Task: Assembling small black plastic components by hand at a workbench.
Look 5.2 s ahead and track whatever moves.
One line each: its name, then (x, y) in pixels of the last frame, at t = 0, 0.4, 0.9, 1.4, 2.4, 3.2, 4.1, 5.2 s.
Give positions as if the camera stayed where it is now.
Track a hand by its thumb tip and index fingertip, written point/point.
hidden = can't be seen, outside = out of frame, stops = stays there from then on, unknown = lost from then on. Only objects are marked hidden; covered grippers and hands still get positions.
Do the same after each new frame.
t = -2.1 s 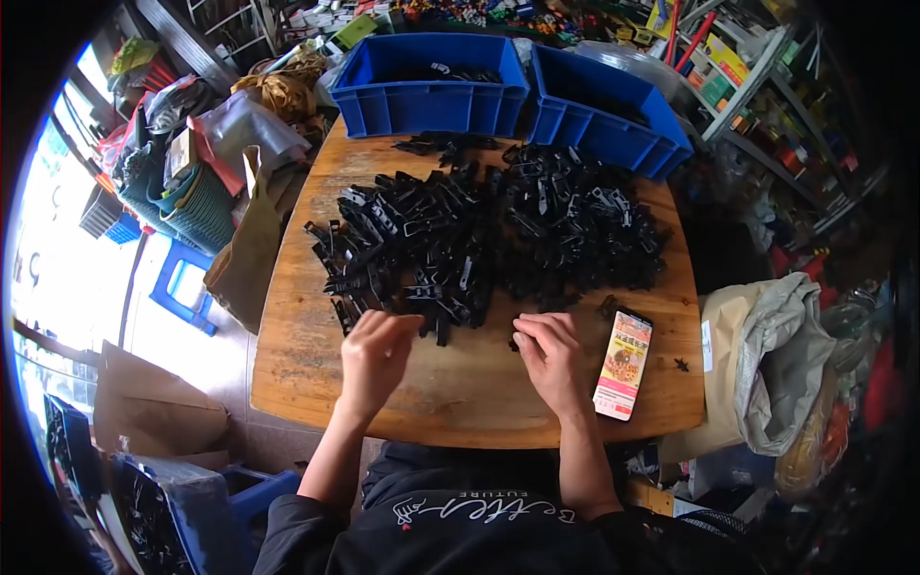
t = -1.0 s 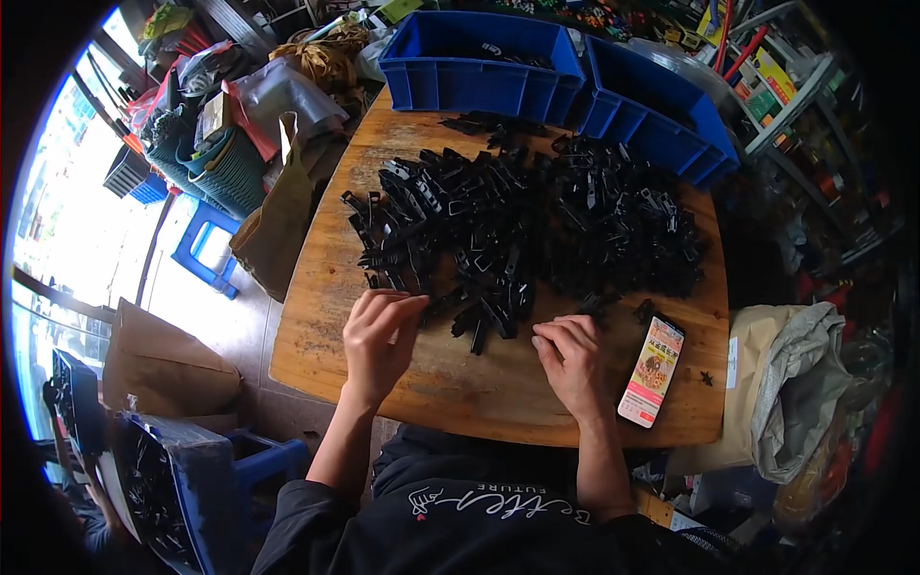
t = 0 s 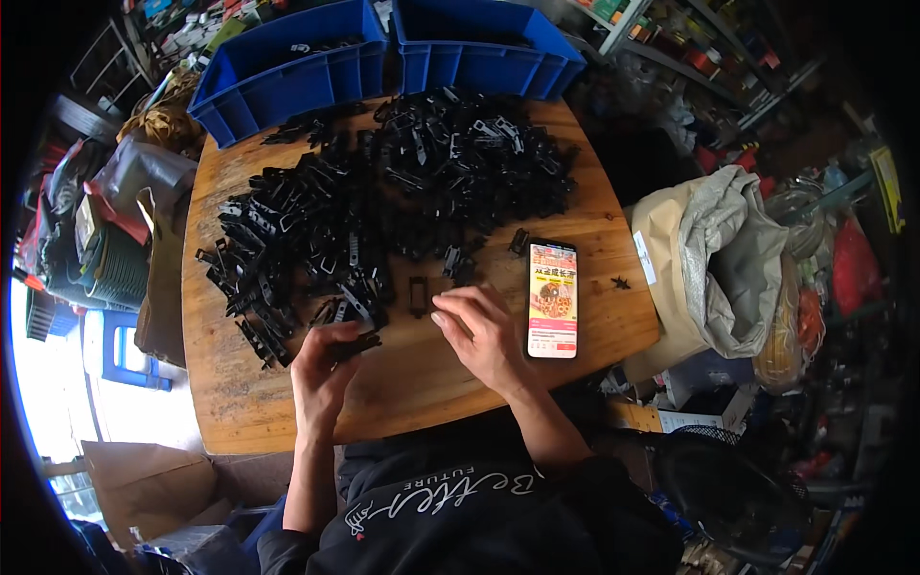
black plastic clip body: (352, 346) (405, 377) (404, 378) (406, 375) (388, 350) (388, 349) hidden (394, 350)
left hand: (356, 360)/(350, 334) (401, 391)/(405, 368) (399, 392)/(403, 371) (404, 390)/(405, 366) (389, 376)/(384, 346) (380, 373)/(376, 337) unknown
right hand: (440, 315)/(441, 299) (605, 348)/(593, 348) (604, 338)/(590, 338) (491, 299)/(501, 275) (440, 298)/(443, 286) (430, 309)/(433, 301) (424, 319)/(429, 314) unknown

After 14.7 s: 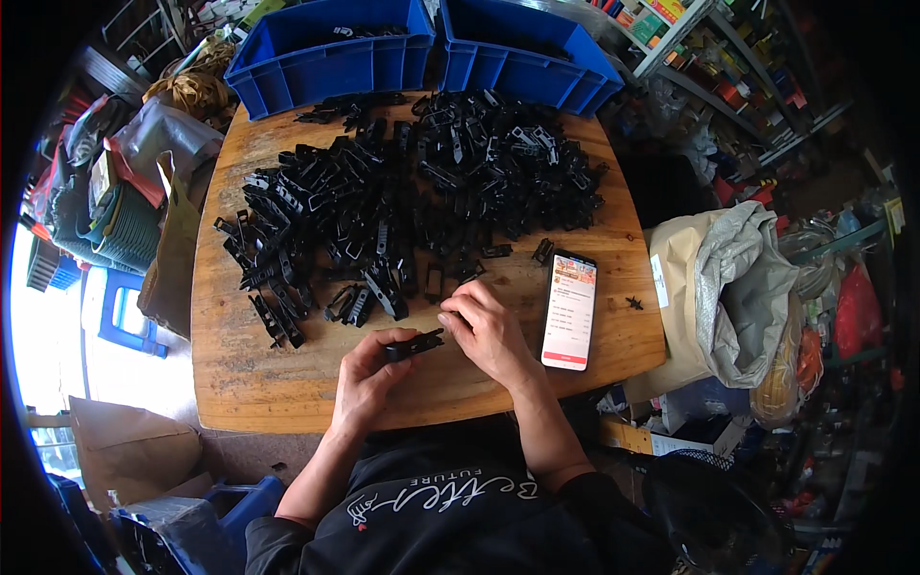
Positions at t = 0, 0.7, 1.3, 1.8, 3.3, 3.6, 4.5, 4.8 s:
black plastic clip body: (414, 345) (410, 343) (397, 323) (407, 335) (402, 362) (388, 363) (253, 351) (321, 332)
small black plastic insert: hidden hidden (454, 314) (422, 325) hidden hidden hidden hidden
black rectangular plastic frame: (434, 280) (434, 280) (434, 280) (434, 280) (429, 361) (416, 363) hidden hidden
black rectangular plastic frame: hidden hidden hidden hidden hidden hidden (376, 321) (411, 338)
left hand: (405, 363)/(406, 333) (400, 363)/(403, 333) (384, 340)/(386, 304) (409, 352)/(399, 311) (407, 377)/(409, 337) (393, 369)/(382, 338) (276, 332)/(266, 316) (332, 322)/(329, 301)
right hand: (445, 314)/(449, 307) (445, 316)/(449, 307) (468, 297)/(470, 293) (423, 318)/(437, 317) (431, 373)/(418, 349) (416, 370)/(415, 359) (392, 329)/(372, 310) (415, 348)/(410, 321)

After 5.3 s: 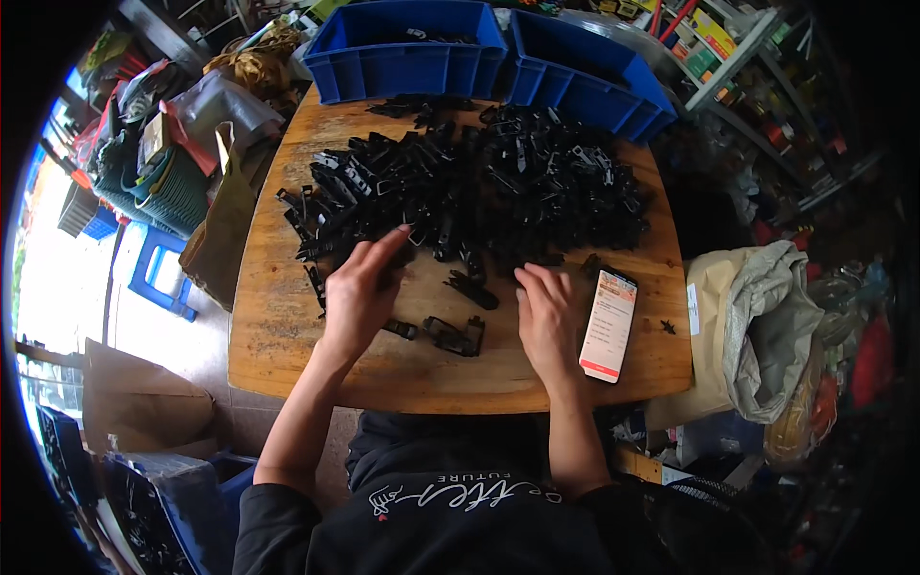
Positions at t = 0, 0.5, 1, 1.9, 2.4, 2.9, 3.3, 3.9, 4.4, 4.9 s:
black plastic clip body: (400, 254) (436, 357) (432, 347) (442, 333) (442, 331) (439, 333) (416, 310) (444, 336) (429, 355) (369, 351)
black rectangular plastic frame: (469, 336) (469, 336) (469, 336) (469, 336) (469, 336) (476, 332) (482, 329) (465, 357) (457, 363) hidden
left hand: (395, 272)/(401, 228) (437, 368)/(440, 340) (436, 360)/(439, 331) (436, 350)/(438, 317) (441, 343)/(437, 311) (446, 343)/(441, 312) (405, 330)/(401, 297) (442, 362)/(440, 322) (435, 361)/(424, 333) (377, 350)/(377, 329)
right hand: (520, 292)/(520, 272) (527, 291)/(530, 283) (526, 288)/(530, 281) (480, 318)/(484, 311) (475, 321)/(482, 316) (471, 325)/(482, 295) (484, 343)/(492, 317) (485, 353)/(478, 345) (457, 370)/(457, 360) (482, 301)/(488, 276)

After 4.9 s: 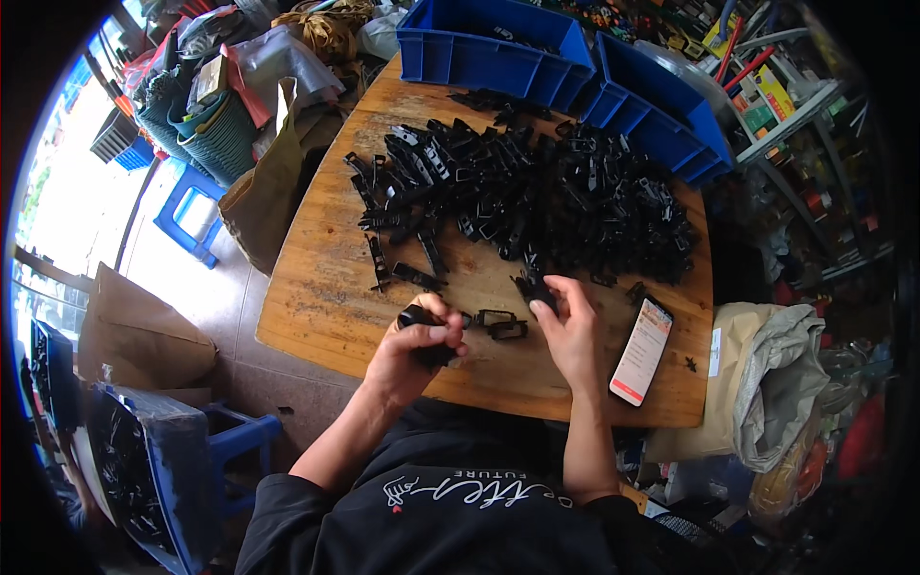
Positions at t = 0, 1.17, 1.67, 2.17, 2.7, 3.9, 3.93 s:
black plastic clip body: (536, 290) (483, 313) (481, 336) (478, 330) (450, 304) (488, 332) (488, 332)
black rectangular plastic frame: (507, 331) (507, 331) (507, 330) (507, 330) (507, 330) (505, 349) (505, 349)
left hand: (435, 332)/(438, 310) (469, 328)/(462, 310) (481, 342)/(478, 324) (473, 335)/(471, 318) (435, 304)/(431, 293) (483, 351)/(480, 320) (485, 352)/(480, 320)
right hand: (537, 305)/(548, 282) (547, 318)/(548, 320) (510, 321)/(525, 314) (500, 335)/(521, 310) (530, 342)/(535, 328) (518, 341)/(528, 344) (516, 343)/(527, 344)

